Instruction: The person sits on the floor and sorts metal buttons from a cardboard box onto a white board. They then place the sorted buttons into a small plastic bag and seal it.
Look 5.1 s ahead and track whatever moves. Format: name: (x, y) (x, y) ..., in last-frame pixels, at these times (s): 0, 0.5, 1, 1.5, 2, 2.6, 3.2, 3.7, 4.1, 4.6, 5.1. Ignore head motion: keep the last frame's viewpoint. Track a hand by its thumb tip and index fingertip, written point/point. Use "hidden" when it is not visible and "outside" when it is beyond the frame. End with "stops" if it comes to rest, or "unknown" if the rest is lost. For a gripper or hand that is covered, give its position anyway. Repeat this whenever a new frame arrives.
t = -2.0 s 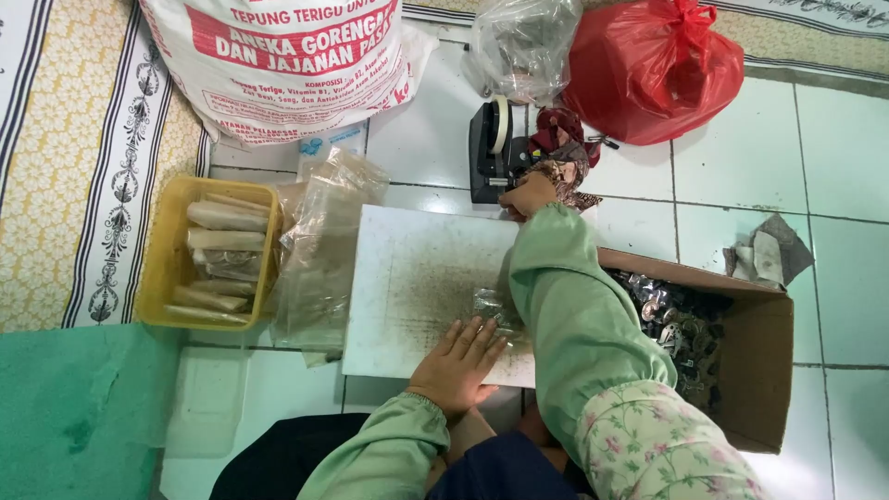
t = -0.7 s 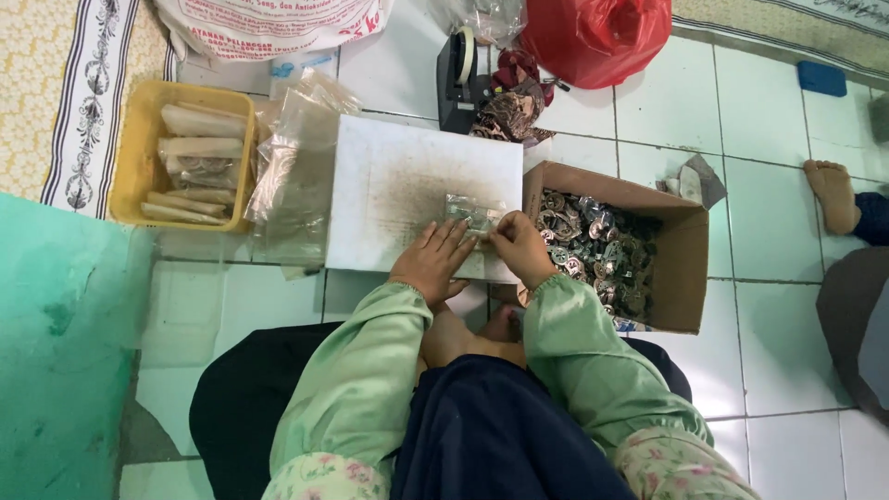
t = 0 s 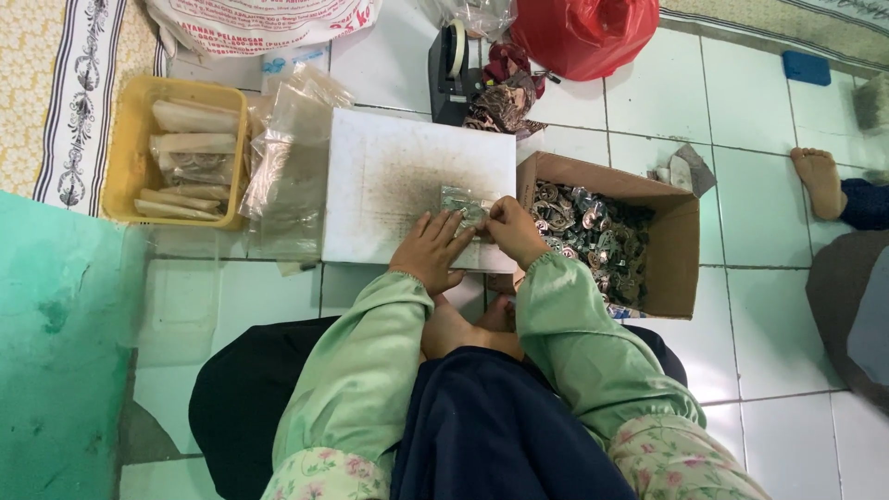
small clear plastic bag of buttons: (467, 208) (465, 205) (468, 205) (465, 205) (467, 205) (465, 217) (396, 259) (232, 167) (191, 160) (194, 152) (194, 152)
left hand: (463, 276)/(474, 229) (468, 274)/(475, 228) (465, 274)/(472, 230) (467, 273)/(474, 231) (463, 273)/(472, 226) (456, 243)/(457, 232) (370, 255)/(369, 249) (188, 200)/(176, 193) (122, 195)/(124, 188) (179, 172)/(186, 167) (372, 260)/(351, 278)
right hand: (486, 222)/(489, 216) (494, 224)/(492, 214) (481, 250)/(478, 224) (468, 254)/(477, 210) (471, 277)/(480, 229) (485, 243)/(483, 238) (423, 257)/(414, 255) (259, 162)/(260, 147) (220, 150)/(208, 138) (235, 219)/(227, 201) (416, 322)/(408, 305)

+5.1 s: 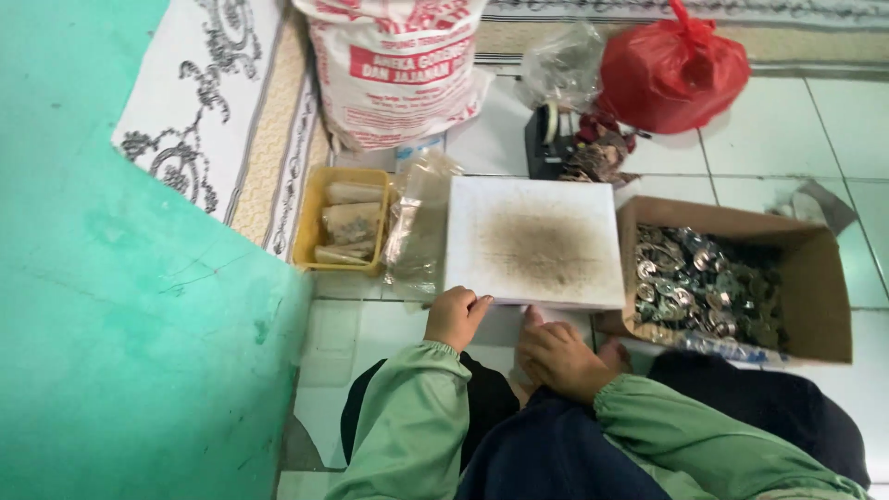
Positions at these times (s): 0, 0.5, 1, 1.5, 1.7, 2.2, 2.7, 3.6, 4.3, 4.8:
cardboard box of metal buttons: (729, 281) (729, 281) (729, 281) (729, 281) (729, 281) (729, 281) (729, 281) (729, 281) (703, 277) (692, 264)
left hand: (486, 299)/(469, 316) (558, 385)/(549, 368) (555, 389)/(548, 382) (485, 328)/(481, 338) (395, 279)/(411, 282) (401, 267)/(417, 267) (461, 283)/(441, 269) (456, 297)/(433, 275) (628, 344)/(621, 321) (635, 340)/(627, 313)
right hand: (527, 360)/(519, 343) (569, 380)/(576, 361) (578, 400)/(605, 376) (532, 377)/(530, 364) (477, 339)/(474, 326) (445, 319)/(439, 294) (569, 293)/(583, 262) (626, 287)/(621, 269) (807, 311)/(831, 303) (818, 298)/(813, 283)

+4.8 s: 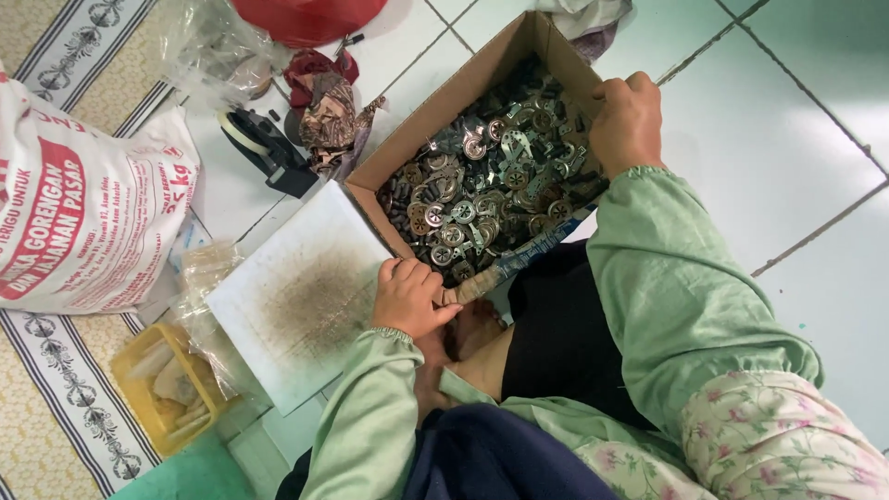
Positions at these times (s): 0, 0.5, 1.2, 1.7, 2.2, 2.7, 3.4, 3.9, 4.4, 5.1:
cardboard box of metal buttons: (483, 160) (498, 160) (508, 152) stops
round silver metal button: hidden hidden hidden hidden hidden (413, 280) (328, 300) stops
left hand: (459, 306)/(433, 289) (455, 305)/(436, 273) (458, 301)/(439, 276) (456, 300)/(438, 277) (452, 295)/(437, 269) (410, 315)/(394, 301) (351, 334)/(335, 314) (455, 286)/(443, 263) (439, 226)/(430, 211) (435, 239)/(430, 230)
right hand: (614, 107)/(601, 91) (464, 223)/(457, 216) (507, 190)/(502, 156) (531, 172)/(528, 155) (496, 203)/(504, 200) (427, 275)/(416, 268) (337, 298)/(329, 279) (489, 217)/(481, 202) (489, 184)/(485, 176) (437, 204)/(443, 197)

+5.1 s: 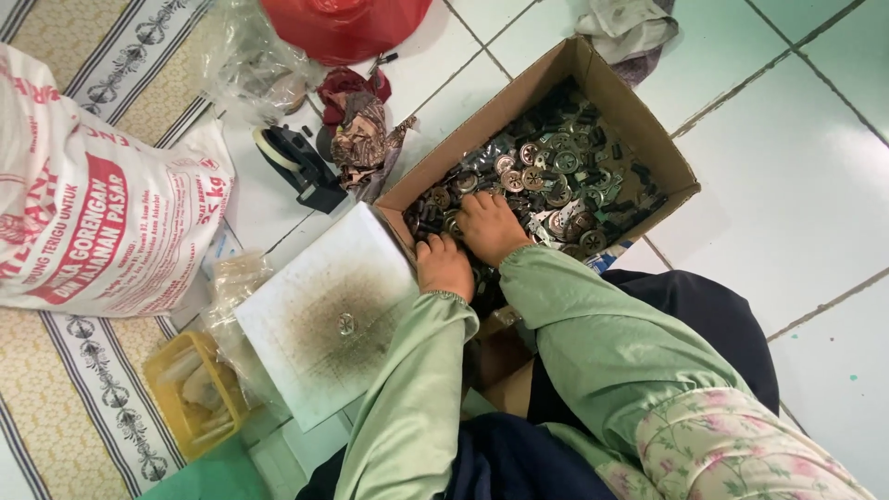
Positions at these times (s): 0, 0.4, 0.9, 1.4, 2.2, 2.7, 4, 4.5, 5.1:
round silver metal button: hidden hidden (446, 297) (354, 337) (351, 329) (361, 324) stops
round silver metal button: hidden hidden hidden hidden hidden hidden (483, 263) (431, 336) (370, 328)
left hand: (456, 263)/(452, 252) (477, 296)/(474, 275) (450, 344)/(442, 321) (350, 352)/(332, 337) (367, 361)/(352, 344) (490, 297)/(487, 278) (490, 299)/(487, 277) (434, 363)/(421, 342) (383, 363)/(368, 344)
right hand: (460, 226)/(466, 220) (463, 236)/(465, 224) (451, 299)/(450, 289) (356, 336)/(358, 327) (359, 340)/(355, 319) (496, 237)/(492, 221) (489, 255)/(485, 246) (438, 327)/(437, 317) (380, 327)/(379, 315)

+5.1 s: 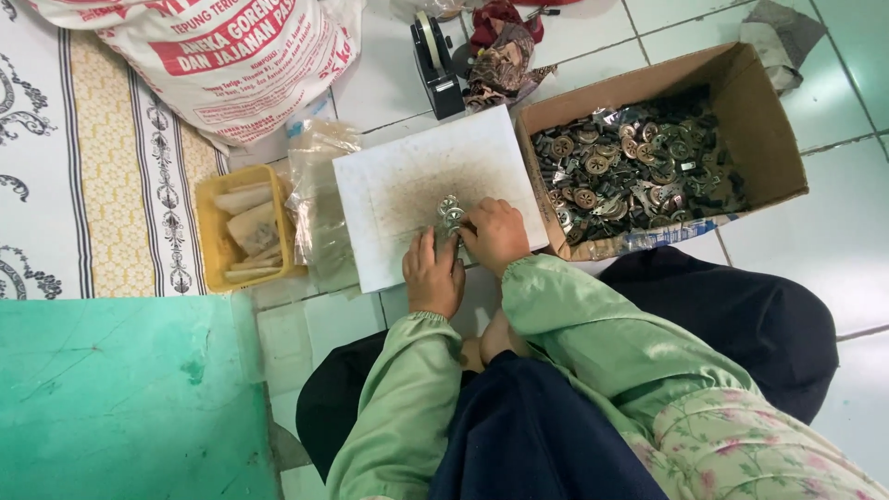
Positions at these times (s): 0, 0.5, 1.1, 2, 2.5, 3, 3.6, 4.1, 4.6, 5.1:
round silver metal button: hidden hidden hidden (571, 198) (482, 237) (473, 239) stops
round bronze-toned metal button: hidden hidden hidden hidden hidden hidden hidden hidden (594, 188) (487, 191)
left hand: (458, 261)/(453, 238) (501, 260)/(498, 238) (567, 203)/(567, 197) (566, 241)/(566, 220) (476, 267)/(470, 248) (472, 264)/(465, 243) (580, 241)/(580, 225) (573, 237)/(569, 230) (587, 221)/(593, 197) (474, 215)/(476, 195)
right hand: (463, 231)/(466, 220) (506, 241)/(506, 228) (598, 197)/(591, 194) (578, 202)/(573, 192) (492, 239)/(486, 225) (476, 241)/(477, 222) (606, 195)/(601, 181) (584, 209)/(586, 199) (605, 189)/(599, 185) (493, 193)/(490, 181)

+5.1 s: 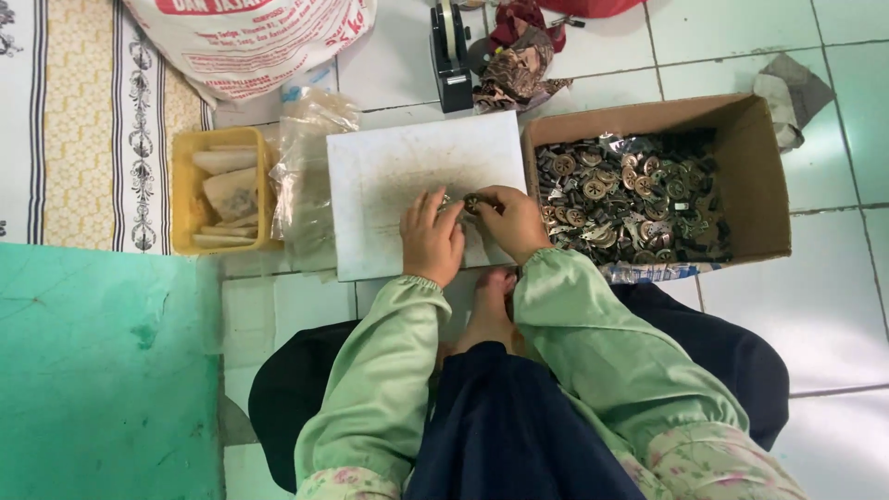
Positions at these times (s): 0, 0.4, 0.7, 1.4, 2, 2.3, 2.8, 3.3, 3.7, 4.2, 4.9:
round bronze-toned metal button: (472, 203) (455, 198) stops
round bronze-toned metal button: hidden hidden hidden hidden hidden (580, 219) (472, 221) (465, 218) stops
left hand: (455, 225)/(460, 205) (449, 232)/(452, 209) (448, 234)/(452, 209) (556, 263)/(554, 253) (557, 263)/(553, 250) (564, 259)/(575, 228) (471, 260)/(467, 232) (472, 256)/(469, 228) (576, 271)/(581, 246) (597, 271)/(586, 264) (605, 270)/(604, 248)
right hand: (478, 205)/(477, 192) (459, 202)/(463, 188) (462, 205)/(465, 191) (570, 227)/(577, 220) (573, 225)/(580, 223) (583, 230)/(584, 222) (485, 220)/(485, 213) (475, 216)/(477, 205) (635, 231)/(632, 217) (617, 238)/(609, 234) (617, 231)/(610, 224)

